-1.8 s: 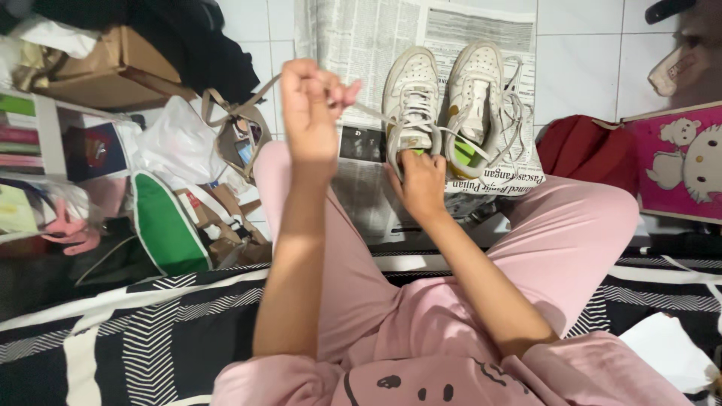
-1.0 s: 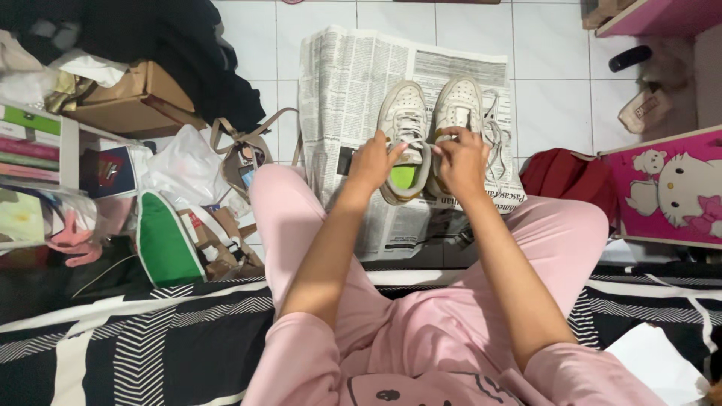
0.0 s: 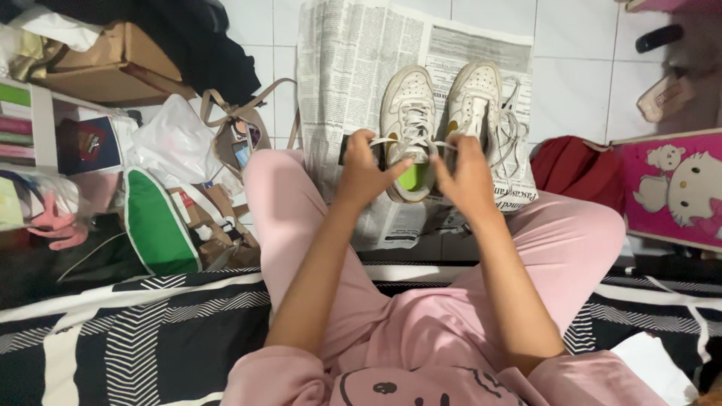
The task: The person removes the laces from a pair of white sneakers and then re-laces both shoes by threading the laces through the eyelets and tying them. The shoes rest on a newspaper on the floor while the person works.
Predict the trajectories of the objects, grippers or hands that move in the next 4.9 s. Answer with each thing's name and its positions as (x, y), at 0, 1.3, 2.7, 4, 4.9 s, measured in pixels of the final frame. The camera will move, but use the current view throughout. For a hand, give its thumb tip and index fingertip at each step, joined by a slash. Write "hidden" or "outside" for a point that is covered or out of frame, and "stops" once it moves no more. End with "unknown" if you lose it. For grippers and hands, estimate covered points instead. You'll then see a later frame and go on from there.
white sneaker with green insole: (408, 131) (405, 92) stops
white sneaker with green insole: (473, 115) (473, 115) (473, 115) (459, 126) (474, 102)
white shoelace: (414, 130) (406, 92) (413, 68) (402, 79) (402, 79)
white shoelace: (509, 135) (509, 135) (509, 135) (509, 135) (543, 86)
left hand: (401, 160)/(374, 141) (390, 119)/(377, 103) (398, 108)/(397, 107) (434, 140)/(427, 135) (483, 125)/(459, 115)
right hand: (438, 157)/(450, 144) (426, 121)/(437, 122) (425, 68)/(426, 72) (477, 155)/(482, 146) (546, 86)/(548, 85)

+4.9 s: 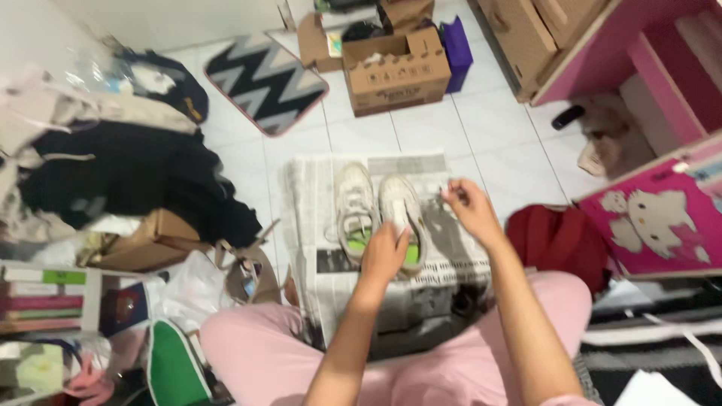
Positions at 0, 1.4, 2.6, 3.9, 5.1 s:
white sneaker with green insole: (402, 220) (404, 252) stops
white shoelace: (444, 197) (411, 211) (415, 228) (417, 205) (374, 251)
left hand: (411, 234)/(394, 232) (353, 184)/(367, 189) (396, 222)/(389, 207) (217, 200)/(215, 208) (27, 236)/(52, 241)
right hand: (445, 196)/(447, 195) (481, 184)/(476, 177) (448, 236)/(443, 185) (625, 171)/(604, 164) (578, 177)/(562, 176)

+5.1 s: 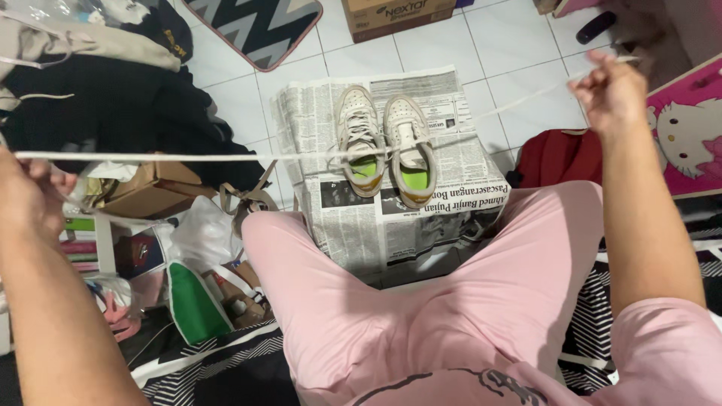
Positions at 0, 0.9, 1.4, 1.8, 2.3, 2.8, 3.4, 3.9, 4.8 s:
white sneaker with green insole: (410, 150) (410, 150) (410, 150) (410, 150) (410, 150) (405, 138) (400, 137) (399, 141) (404, 147)
white shoelace: (378, 151) (388, 106) (431, 102) (428, 119) (414, 79) (415, 87) (410, 99) (409, 96) (402, 109)
left hand: (1, 157)/(31, 162) (194, 139)/(210, 150) (355, 79)/(355, 90) (349, 123)/(341, 125) (430, 111)/(418, 53) (422, 146)/(412, 145) (413, 141)/(405, 132) (406, 150)/(399, 134) (402, 148)/(404, 133)
right hand: (615, 54)/(595, 55) (590, 55)/(578, 42) (563, 7)/(551, 8) outside/(521, 9) (430, 61)/(436, 53) (483, 19)/(480, 23) (426, 118)/(427, 114) (419, 119)/(420, 114) (414, 123)/(414, 124)

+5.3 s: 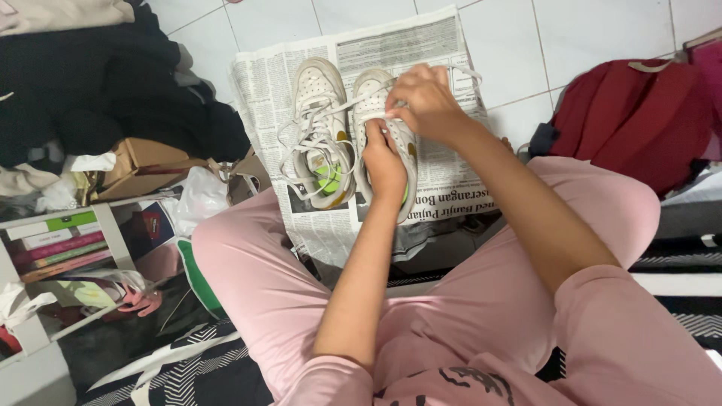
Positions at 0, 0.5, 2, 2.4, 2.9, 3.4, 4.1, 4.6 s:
white sneaker with green insole: (385, 138) (388, 141) (405, 147) (405, 147) (405, 147) (401, 144) (404, 129) (406, 136)
white shoelace: (378, 92) (406, 99) (403, 197) (414, 207) (417, 188) (393, 100) (389, 105) (390, 111)
left hand: (385, 131)/(385, 127) (392, 143)/(384, 140) (389, 356)/(382, 347) (402, 400)/(394, 385) (416, 340)/(411, 323) (392, 189)/(387, 177) (400, 142)/(395, 133) (405, 137)/(401, 129)
right hand: (388, 113)/(393, 107) (397, 139)/(408, 143) (415, 112)/(432, 105) (419, 110)/(422, 98) (416, 97)/(416, 97) (412, 103)/(410, 105) (411, 108)/(410, 109) (406, 112)/(405, 110)

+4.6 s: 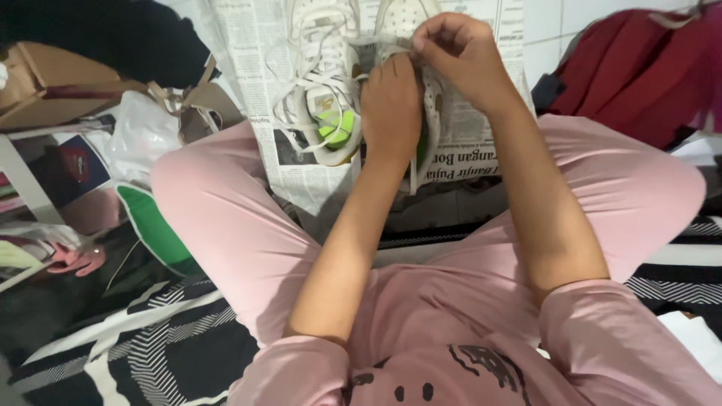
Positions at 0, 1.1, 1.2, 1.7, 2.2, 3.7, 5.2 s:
white sneaker with green insole: (408, 79) (409, 90) (405, 91) (391, 95) (391, 98) (382, 123) (279, 319)
white shoelace: (397, 43) (412, 64) (401, 61) (394, 62) (403, 72) (381, 89) outside
left hand: (412, 79)/(408, 68) (398, 90)/(390, 73) (408, 113)/(402, 100) (399, 105)/(394, 96) (401, 104)/(401, 95) (362, 77)/(368, 71) outside
right hand: (418, 46)/(417, 44) (417, 95)/(436, 82) (423, 93)/(434, 87) (421, 83)/(423, 71) (423, 83)/(419, 70) (388, 105)/(391, 84) (158, 326)/(107, 257)

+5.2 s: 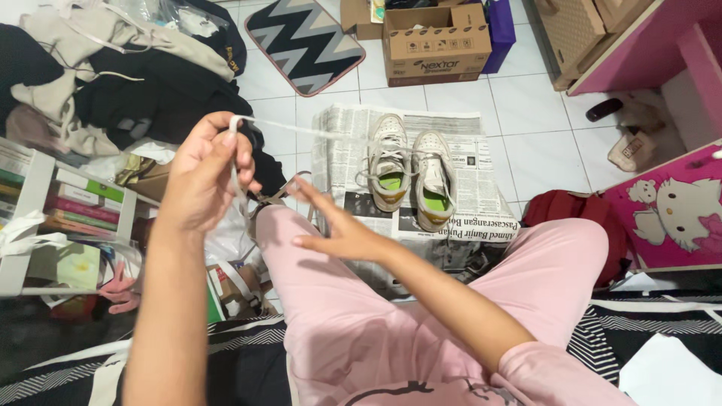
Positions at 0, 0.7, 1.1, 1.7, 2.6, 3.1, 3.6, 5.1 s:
white sneaker with green insole: (433, 178) (433, 178) (433, 178) (433, 178) (433, 178) (426, 199) (432, 201) (432, 207)
white shoelace: (271, 126) (299, 122) (283, 154) (373, 72) (358, 74) (469, 113) (416, 141) (420, 164)
left hand: (229, 137)/(238, 126) (265, 133)/(273, 101) (225, 104)/(217, 85) (348, 31)/(347, 1) (309, 52)/(295, 27) (418, 181)/(415, 189) (415, 199)/(416, 179) (433, 193)/(427, 182)
right hand: (302, 241)/(301, 182) (339, 261)/(344, 264) (481, 234)/(474, 234) (395, 192)/(363, 186) (464, 144)/(469, 143) (464, 55)/(464, 58) (422, 159)/(422, 155) (419, 168)/(415, 167)

